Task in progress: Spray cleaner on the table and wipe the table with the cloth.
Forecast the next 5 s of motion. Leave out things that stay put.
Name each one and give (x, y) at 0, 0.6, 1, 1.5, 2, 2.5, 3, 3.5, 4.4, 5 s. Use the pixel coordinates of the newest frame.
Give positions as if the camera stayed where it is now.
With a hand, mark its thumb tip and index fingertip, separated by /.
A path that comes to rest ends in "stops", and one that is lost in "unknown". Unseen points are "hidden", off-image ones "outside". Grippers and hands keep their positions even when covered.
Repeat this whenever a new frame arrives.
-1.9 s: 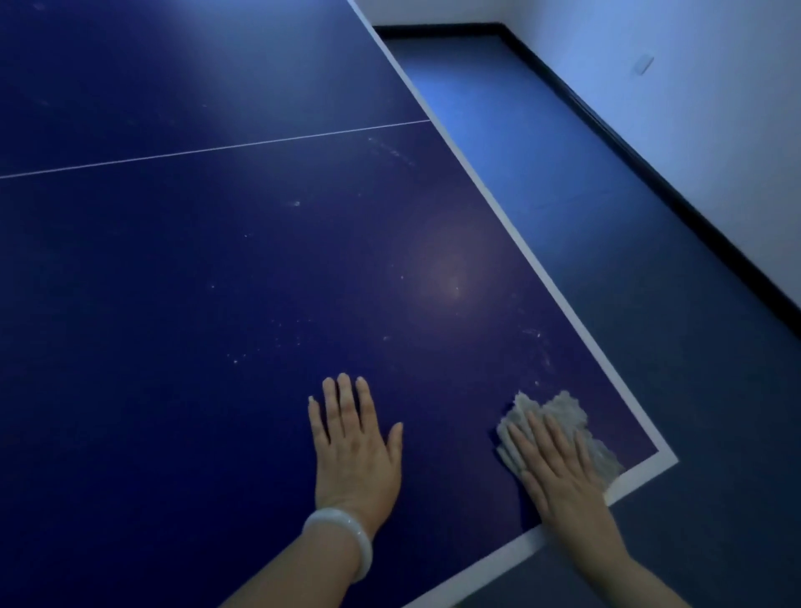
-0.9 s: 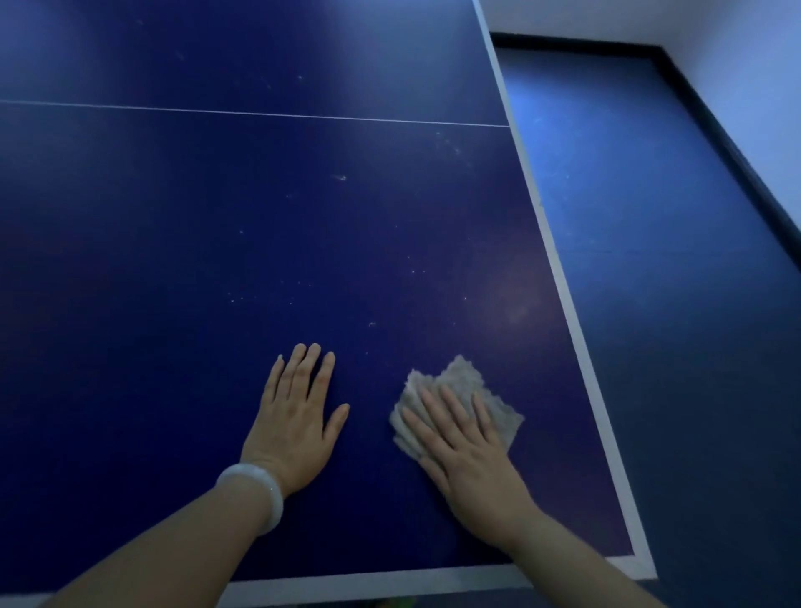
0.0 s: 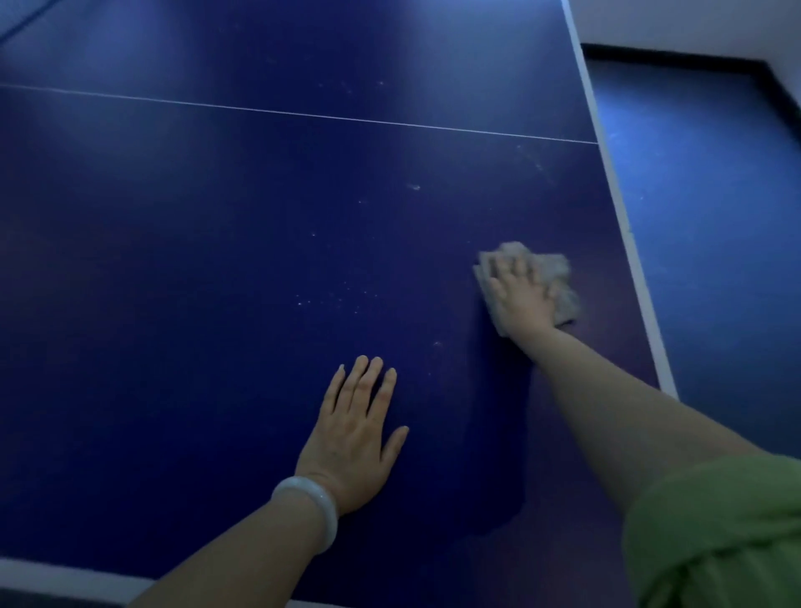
grey cleaning cloth: (527, 288) (480, 352) (547, 455) (459, 436) (400, 384) (423, 314) (493, 306) (548, 291) (548, 156) (540, 187)
left hand: (404, 423)/(388, 368) (403, 424)/(388, 367) (402, 424)/(385, 366) (257, 357)/(226, 316) (251, 359)/(233, 327) (245, 357)/(228, 323) (243, 362)/(227, 337) (407, 260)/(376, 231) stops
right hand: (494, 282)/(499, 252) (452, 368)/(445, 320) (506, 446)/(527, 401) (418, 424)/(444, 380) (369, 397)/(378, 341) (400, 322)/(409, 271) (461, 303)/(471, 267) (526, 311)/(511, 273) (521, 144)/(533, 129) (511, 185)/(512, 154)

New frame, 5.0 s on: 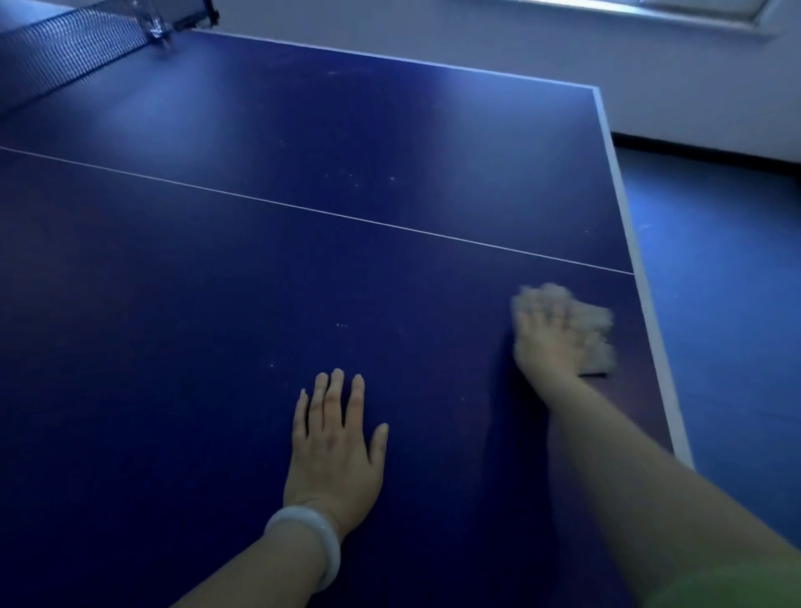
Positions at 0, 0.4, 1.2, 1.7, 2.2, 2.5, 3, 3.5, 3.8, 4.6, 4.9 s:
grey cleaning cloth: (563, 331) (627, 376) (451, 457) (309, 440) (287, 341) (461, 277) (335, 319) (304, 419) (302, 476) (126, 434) (250, 320)
left hand: (381, 423)/(353, 374) (383, 421)/(355, 376) (378, 424)/(363, 378) (186, 426)/(161, 381) (185, 423)/(162, 381) (185, 424)/(163, 379) (186, 422)/(161, 379) (174, 425)/(160, 381) (177, 425)/(156, 381) outside outside
right hand: (528, 323)/(531, 284) (598, 366)/(607, 325) (411, 456)/(431, 407) (277, 462)/(276, 406) (263, 366)/(246, 328) (425, 276)/(433, 251) (312, 342)/(296, 306) (284, 442)/(278, 385) (263, 463)/(300, 415) (75, 472)/(93, 416) (210, 316)/(234, 282)

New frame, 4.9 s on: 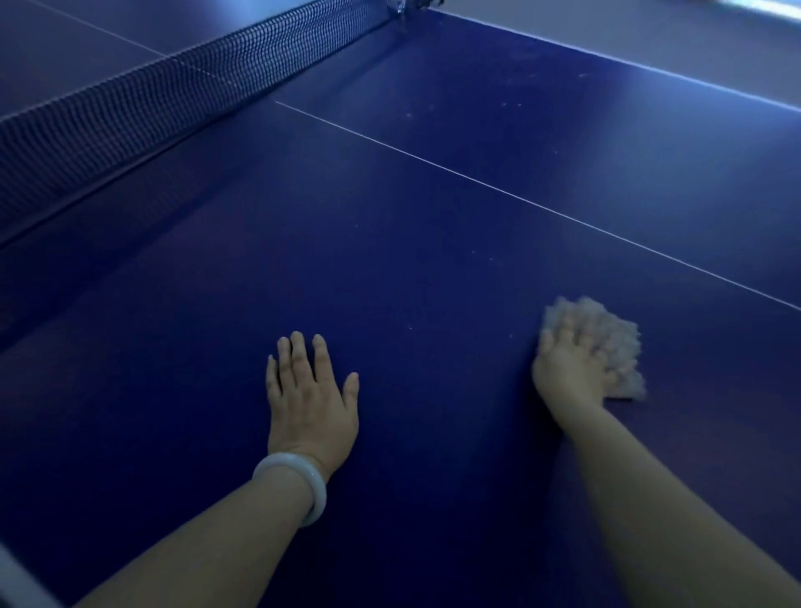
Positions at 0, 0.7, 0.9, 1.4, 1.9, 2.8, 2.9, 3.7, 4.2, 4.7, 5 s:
grey cleaning cloth: (592, 349) (437, 336) (549, 345) (464, 334) (531, 324) (554, 266) (466, 229) (340, 216) (398, 289) (412, 367) (417, 369)
left hand: (349, 373)/(311, 335) (347, 371)/(311, 334) (347, 375)/(313, 345) (332, 354)/(323, 308) (306, 270)/(287, 240) (306, 268)/(289, 245) (307, 267)/(290, 243) (304, 267)/(282, 237) (305, 271)/(283, 240) (309, 279)/(290, 245) (253, 356)/(248, 312)
right hand: (548, 333)/(566, 303) (413, 364)/(398, 322) (516, 343)/(532, 306) (428, 336)/(446, 302) (504, 309)/(524, 283) (529, 257)/(549, 229) (443, 228)/(455, 196) (315, 230)/(315, 192) (375, 312)/(367, 279) (374, 374)/(399, 336) (380, 372)/(404, 334)

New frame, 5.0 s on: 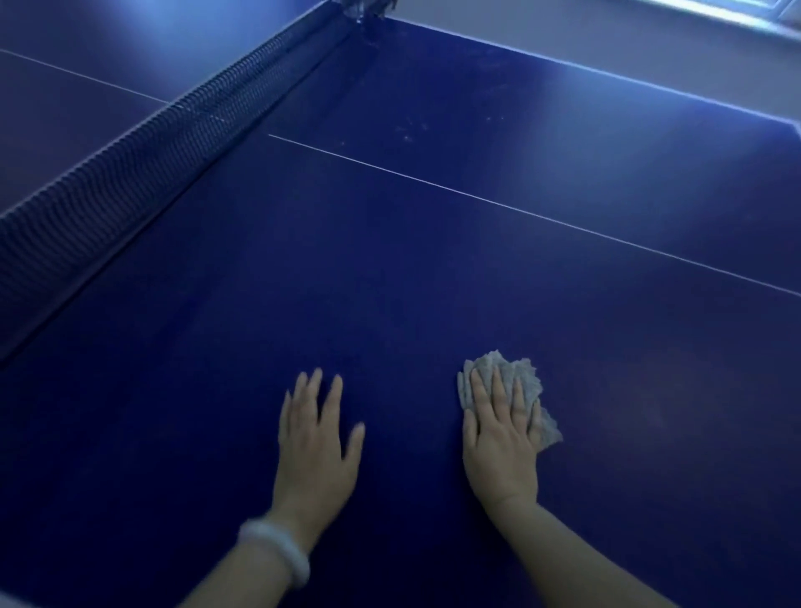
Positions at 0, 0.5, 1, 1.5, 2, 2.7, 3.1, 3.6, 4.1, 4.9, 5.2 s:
grey cleaning cloth: (507, 401) (450, 530) (501, 556) (712, 566) outside outside (448, 605) (250, 508) outside outside outside
left hand: (361, 421)/(334, 375) (344, 531)/(311, 467) (343, 524)/(310, 467) (344, 524)/(311, 467) (349, 524)/(314, 469) (134, 523)/(110, 468) (121, 522)/(101, 466) (104, 527)/(99, 467) (124, 506)/(112, 464) outside/(452, 533) (490, 607)/(449, 533)
right hand: (474, 410)/(482, 369) (431, 581)/(404, 524) (460, 592)/(456, 523) (666, 529)/(695, 497) outside/(548, 587) outside/(487, 605) outside/(405, 561) (197, 536)/(217, 470) outside/(446, 606) outside outside

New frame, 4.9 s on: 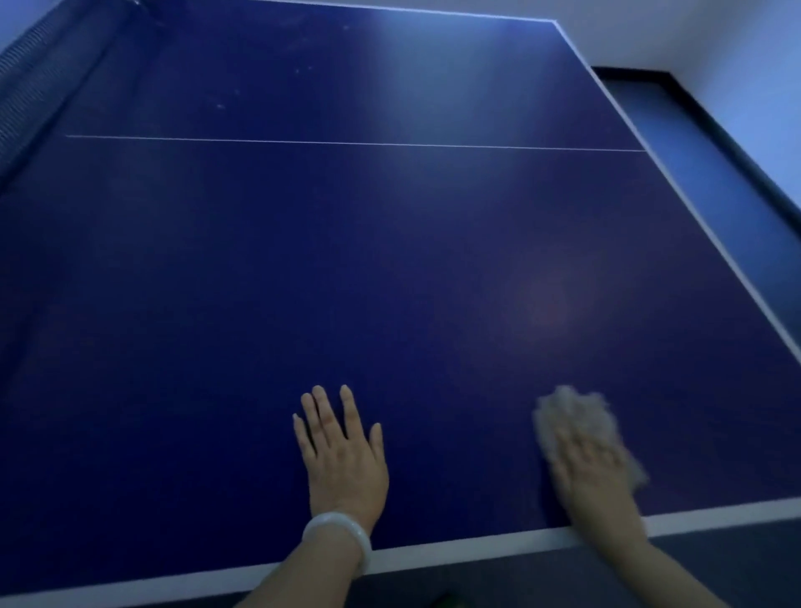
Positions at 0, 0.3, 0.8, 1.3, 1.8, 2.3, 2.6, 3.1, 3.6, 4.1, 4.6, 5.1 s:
grey cleaning cloth: (586, 440) (555, 428) (638, 446) (644, 449) (716, 395) (773, 417) outside outside outside outside outside (798, 178)
left hand: (371, 427)/(336, 390) (373, 422)/(338, 394) (370, 422)/(338, 387) (561, 395)/(544, 351) (613, 385)/(568, 363) (615, 380)/(569, 361) (613, 380)/(569, 360) (731, 389)/(701, 347) (777, 392)/(711, 354) (793, 382)/(710, 350) (769, 296)/(726, 294) (774, 216)/(740, 221)
right hand: (575, 471)/(554, 413) (525, 440)/(536, 388) (610, 456)/(609, 414) (616, 470)/(607, 422) (683, 412)/(693, 364) (764, 428)/(745, 384) (794, 445)/(776, 403) outside/(780, 435) outside outside/(791, 342) outside outside/(782, 170)

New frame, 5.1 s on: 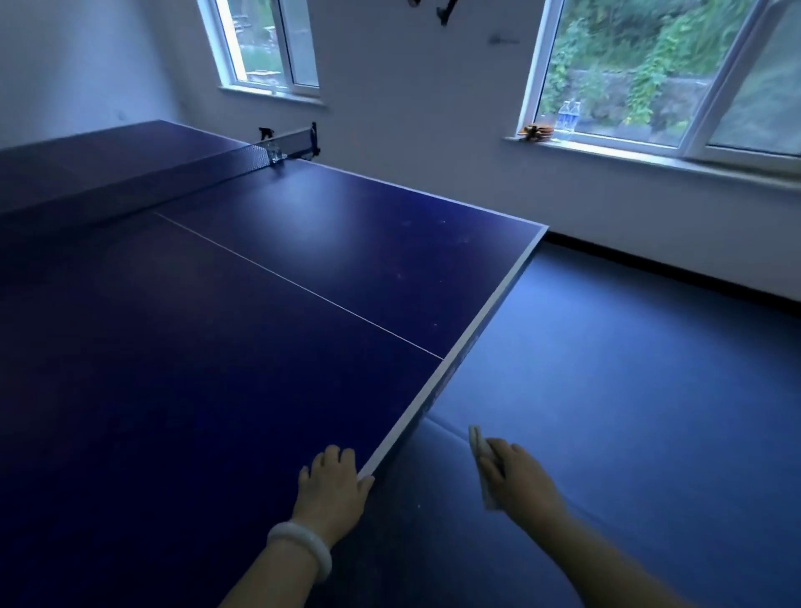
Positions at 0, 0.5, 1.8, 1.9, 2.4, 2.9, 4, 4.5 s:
grey cleaning cloth: (483, 464) (450, 351) (415, 312) (423, 283) (408, 258) (388, 317) (460, 301) (480, 262)
left hand: (370, 473)/(353, 458) (377, 395)/(359, 385) (379, 347)/(355, 352) (379, 349)/(356, 351) (376, 351)/(354, 348) (376, 351)/(354, 348) (424, 307)/(402, 303) (436, 298)/(412, 305)
right hand: (482, 456)/(482, 444) (450, 345)/(445, 339) (414, 327)/(391, 312) (415, 294)/(402, 275) (396, 264)/(391, 251) (376, 329)/(362, 313) (451, 311)/(435, 300) (474, 271)/(463, 252)

